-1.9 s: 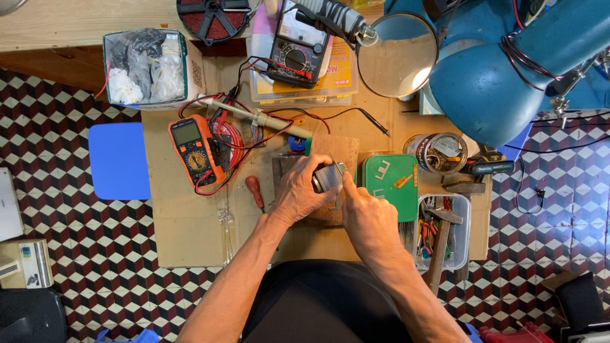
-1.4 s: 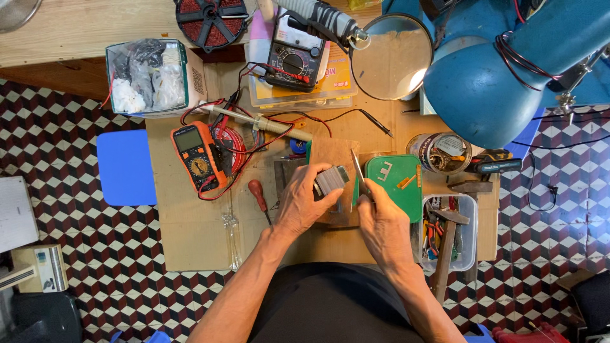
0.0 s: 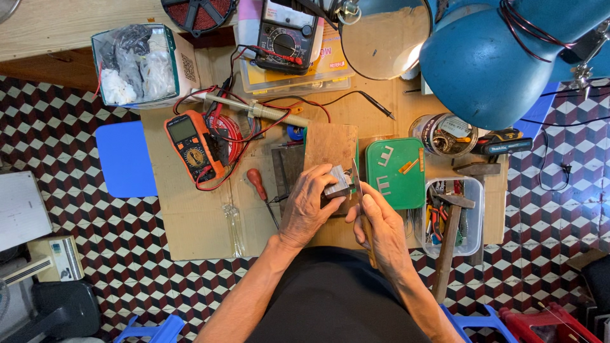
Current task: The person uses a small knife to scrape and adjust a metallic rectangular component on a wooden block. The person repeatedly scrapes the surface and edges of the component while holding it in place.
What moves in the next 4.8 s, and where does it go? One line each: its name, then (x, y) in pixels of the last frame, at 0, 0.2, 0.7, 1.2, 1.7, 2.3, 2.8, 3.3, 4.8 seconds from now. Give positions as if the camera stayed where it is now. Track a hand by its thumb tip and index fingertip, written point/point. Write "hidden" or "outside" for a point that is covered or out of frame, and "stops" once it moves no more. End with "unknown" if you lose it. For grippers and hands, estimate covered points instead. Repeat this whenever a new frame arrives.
right hand: (369, 198)/(355, 182) (367, 199)/(356, 183) (365, 199)/(356, 182) (363, 198)/(354, 182) (360, 198)/(352, 183) (359, 198)/(352, 182) (359, 198)/(351, 182) (356, 196)/(351, 182) (356, 193)/(347, 180)

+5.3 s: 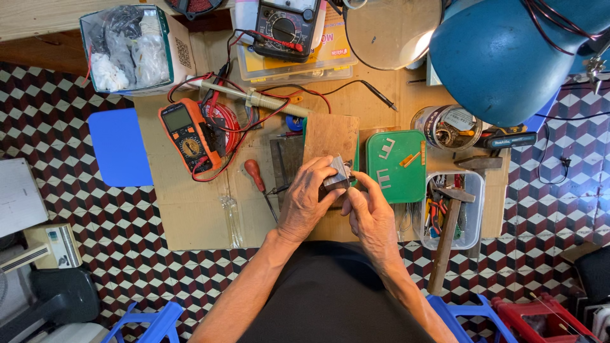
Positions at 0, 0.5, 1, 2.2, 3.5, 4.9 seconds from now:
small knife with wooden handle: (351, 198) (349, 196) (349, 196) (356, 201) (365, 187) (365, 186)

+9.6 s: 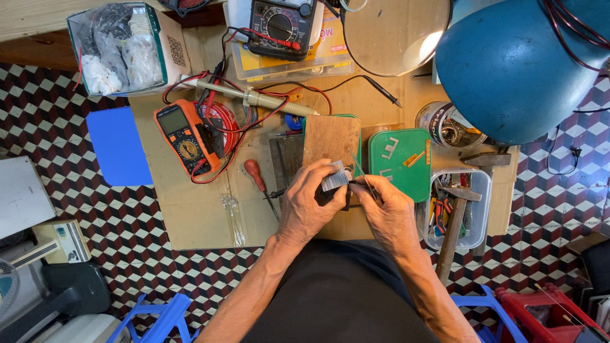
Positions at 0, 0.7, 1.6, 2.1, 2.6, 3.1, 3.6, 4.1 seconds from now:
small knife with wooden handle: (368, 187) (402, 180) (377, 200) (365, 206) (363, 205) (358, 200) (358, 194) (357, 189)
left hand: (343, 190)/(333, 168) (337, 167)/(334, 151) (343, 193)/(339, 167) (345, 195)/(341, 174) (345, 195)/(340, 175) (345, 195)/(338, 172) (339, 188)/(338, 155) (338, 182)/(335, 152)
right hand: (355, 189)/(359, 179) (397, 190)/(398, 176) (371, 211)/(374, 177) (366, 219)/(362, 197) (364, 217)/(361, 195) (360, 219)/(361, 198) (360, 213)/(358, 200) (361, 204)/(364, 203)

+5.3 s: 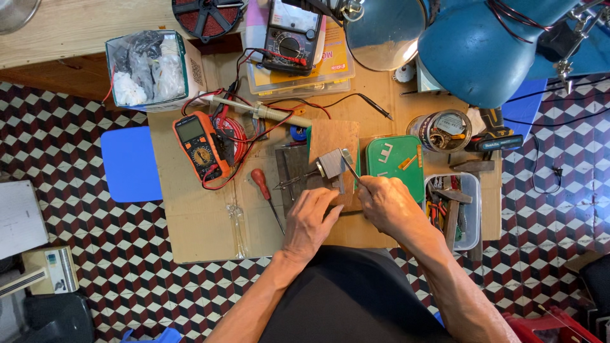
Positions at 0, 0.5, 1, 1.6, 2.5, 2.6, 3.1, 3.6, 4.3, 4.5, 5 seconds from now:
left hand: (340, 209)/(334, 191) (341, 207)/(333, 192) (341, 205)/(333, 188) (312, 153)/(312, 149) (331, 162)/(328, 143) (331, 164)/(327, 145) (343, 168)/(333, 143) (343, 174)/(340, 144) stops

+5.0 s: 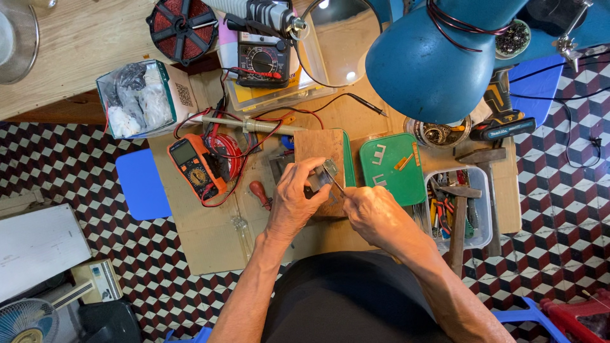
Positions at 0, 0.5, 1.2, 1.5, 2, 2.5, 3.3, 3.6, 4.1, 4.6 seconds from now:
right hand: (347, 200)/(350, 210) (345, 209)/(349, 208) (351, 205)/(350, 201) (352, 197)/(348, 199) (348, 197)/(343, 194) (346, 196)/(343, 196) (349, 198)/(349, 202) (347, 203)/(353, 207) (349, 207)/(351, 205) (355, 209)/(357, 207)

